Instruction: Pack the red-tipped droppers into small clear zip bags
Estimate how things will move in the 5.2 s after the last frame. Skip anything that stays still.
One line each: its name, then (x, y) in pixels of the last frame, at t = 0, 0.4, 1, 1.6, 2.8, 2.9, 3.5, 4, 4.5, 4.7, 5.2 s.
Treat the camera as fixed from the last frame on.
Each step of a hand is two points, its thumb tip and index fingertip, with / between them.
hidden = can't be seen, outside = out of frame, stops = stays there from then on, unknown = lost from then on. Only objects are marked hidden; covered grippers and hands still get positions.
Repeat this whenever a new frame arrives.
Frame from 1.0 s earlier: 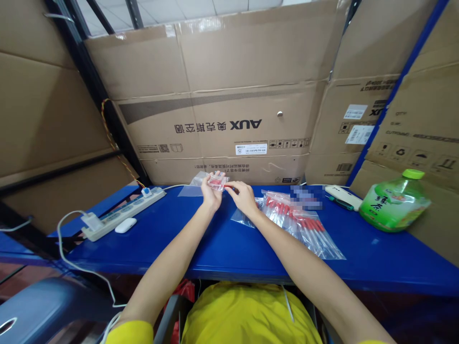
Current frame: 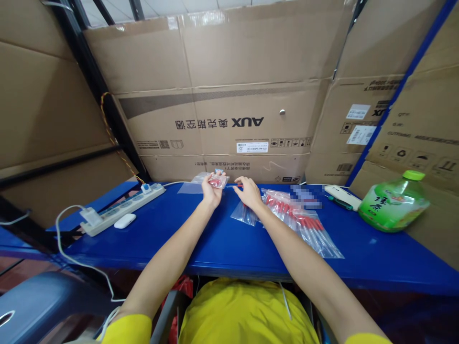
small clear zip bag: (210, 180) (207, 178) (195, 179) (206, 179) (238, 186) (239, 182) (242, 186) (244, 187) (243, 185) (240, 186) (245, 193)
left hand: (213, 174)/(214, 173) (209, 173)/(210, 173) (194, 173)/(195, 174) (207, 173)/(208, 173) (223, 170)/(217, 168) (223, 168)/(227, 167) (234, 171)/(234, 173) (234, 171)/(234, 173) (234, 171)/(234, 173) (236, 171)/(235, 175) (244, 176)/(242, 180)
right hand: (234, 187)/(234, 183) (241, 189)/(241, 182) (240, 183)/(238, 181) (238, 183)/(235, 181) (240, 169)/(243, 170) (244, 166)/(247, 167) (250, 170)/(253, 174) (252, 173)/(256, 176) (252, 171)/(258, 176) (250, 174)/(253, 175) (242, 179)/(245, 183)

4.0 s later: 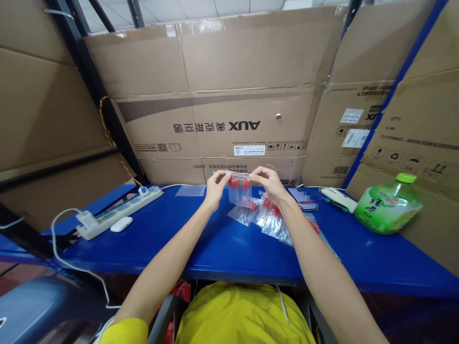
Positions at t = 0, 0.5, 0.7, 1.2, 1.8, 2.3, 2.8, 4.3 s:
small clear zip bag: (240, 190) (239, 188) (236, 189) (241, 196) (238, 197) (236, 195) (238, 194) (244, 213)
left hand: (231, 174)/(230, 176) (231, 174)/(231, 176) (232, 174)/(232, 177) (241, 179)/(239, 183) (235, 175)/(233, 181) (238, 177)/(236, 180) (238, 177)/(237, 182) (242, 195)/(241, 200)
right hand: (248, 176)/(252, 179) (249, 174)/(255, 179) (246, 177)/(249, 178) (239, 182)/(242, 186) (240, 180)/(244, 186) (244, 179)/(248, 184) (244, 177)/(249, 183) (265, 181)/(262, 182)

